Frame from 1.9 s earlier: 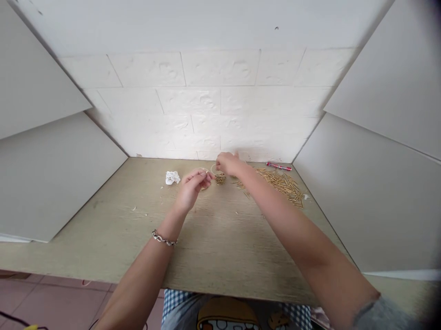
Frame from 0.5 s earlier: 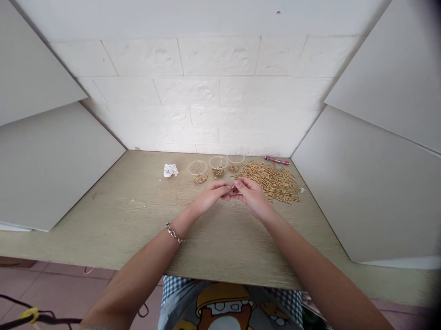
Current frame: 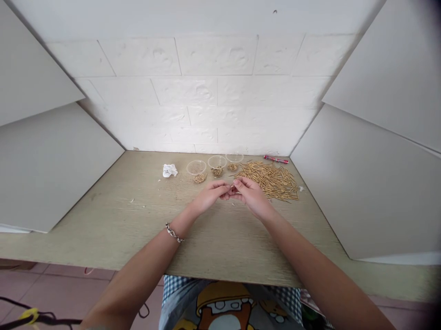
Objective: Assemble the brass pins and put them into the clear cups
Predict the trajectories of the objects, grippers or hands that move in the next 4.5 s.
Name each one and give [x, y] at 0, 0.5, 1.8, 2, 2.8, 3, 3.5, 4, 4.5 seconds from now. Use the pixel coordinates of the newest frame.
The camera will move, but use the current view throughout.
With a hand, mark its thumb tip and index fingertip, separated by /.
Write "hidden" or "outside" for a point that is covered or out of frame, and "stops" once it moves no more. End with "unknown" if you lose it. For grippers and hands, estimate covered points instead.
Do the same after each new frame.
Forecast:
left hand: [232, 187]/[231, 196] [234, 187]/[236, 195] [235, 186]/[238, 189] stops

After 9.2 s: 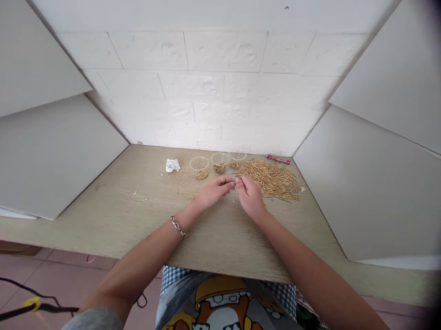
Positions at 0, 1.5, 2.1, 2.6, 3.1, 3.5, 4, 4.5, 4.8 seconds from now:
brass pin: [235, 182] [229, 177] [233, 179] [226, 178] [229, 179] [225, 174] [223, 171] [230, 176] [232, 179]
small brass pin end piece: hidden hidden hidden hidden hidden hidden [236, 148] [237, 177] [234, 179]
left hand: [237, 184]/[237, 187] [219, 183]/[229, 175] [234, 181]/[235, 179] [227, 179]/[226, 179] [231, 179]/[226, 185] [228, 175]/[226, 176] [224, 172]/[223, 172] [230, 179]/[231, 175] [231, 181]/[231, 177]
right hand: [237, 180]/[239, 190] [234, 183]/[229, 184] [234, 181]/[232, 183] [237, 156]/[237, 157] [239, 166]/[239, 165] unknown

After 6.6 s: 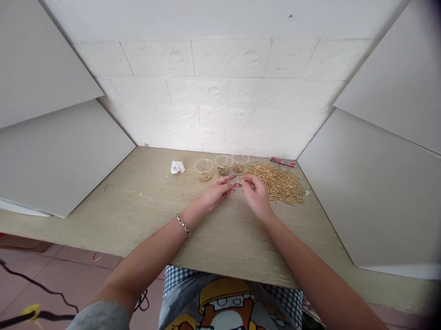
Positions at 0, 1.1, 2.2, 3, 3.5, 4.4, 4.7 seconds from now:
left hand: [236, 184]/[237, 177] [238, 188]/[239, 190] [235, 184]/[236, 187] stops

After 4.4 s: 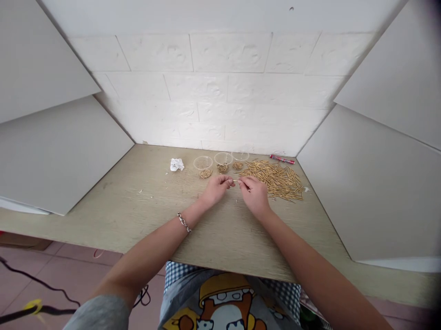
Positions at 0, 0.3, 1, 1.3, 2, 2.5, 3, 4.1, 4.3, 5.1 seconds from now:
brass pin: [236, 181] [235, 181] [236, 179] [236, 179] [238, 178] [260, 165] hidden hidden hidden hidden
brass pin barrel: hidden hidden hidden hidden hidden hidden hidden hidden [207, 162] [225, 181]
left hand: [233, 180]/[235, 186] [232, 180]/[234, 185] [231, 180]/[234, 184] [230, 180]/[235, 182] [232, 177]/[236, 177] [207, 158]/[212, 157] unknown
right hand: [241, 181]/[234, 182] [240, 181]/[234, 181] [240, 181]/[234, 182] [240, 181]/[234, 182] [244, 179]/[238, 177] [265, 168]/[261, 168] [265, 170]/[266, 166] [262, 172]/[261, 169] [264, 169]/[261, 165] [230, 182]/[227, 183]

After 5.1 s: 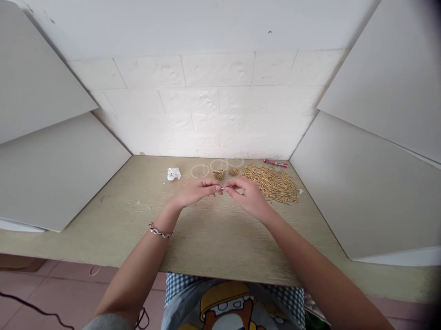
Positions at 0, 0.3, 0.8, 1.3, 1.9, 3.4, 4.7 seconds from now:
thin brass pin insert: hidden hidden hidden [220, 164] [228, 189] stops
right hand: [227, 189]/[224, 190] [223, 177]/[221, 176] [221, 174]/[218, 169] [220, 165]/[220, 166] [229, 184]/[227, 188] [228, 186]/[227, 189] [229, 186]/[229, 193]

